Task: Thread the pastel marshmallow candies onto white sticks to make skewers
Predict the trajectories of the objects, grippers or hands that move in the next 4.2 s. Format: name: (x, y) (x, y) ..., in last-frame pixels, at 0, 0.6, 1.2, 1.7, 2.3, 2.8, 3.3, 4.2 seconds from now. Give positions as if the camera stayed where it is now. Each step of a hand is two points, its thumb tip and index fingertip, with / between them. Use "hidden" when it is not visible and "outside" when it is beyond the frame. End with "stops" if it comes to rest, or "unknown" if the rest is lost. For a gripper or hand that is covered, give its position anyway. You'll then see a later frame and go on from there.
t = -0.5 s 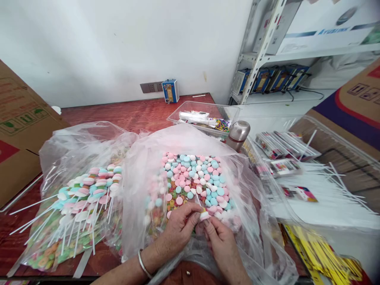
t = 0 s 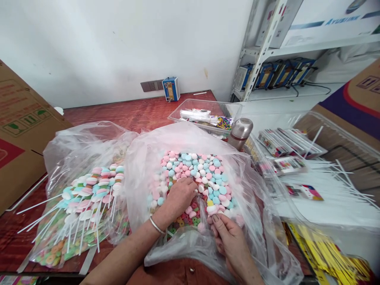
white stick skewer with candies: (213, 209) (213, 209) (216, 210) (216, 211) (214, 210) (214, 209) (213, 203) (187, 223)
white marshmallow candy: hidden (203, 187) (207, 186) (207, 186) (208, 189) (210, 192) (210, 194) hidden
left hand: (194, 190)/(196, 191) (200, 190)/(205, 188) (204, 189)/(211, 184) (208, 189)/(208, 183) (212, 192)/(208, 186) (212, 195)/(211, 190) (205, 199)/(210, 189) (186, 198)/(190, 215)
right hand: (212, 214)/(210, 224) (214, 214)/(212, 224) (217, 214)/(213, 222) (217, 216)/(210, 223) (215, 215)/(209, 222) (213, 211)/(207, 219) (214, 206)/(211, 217) (192, 228)/(183, 229)

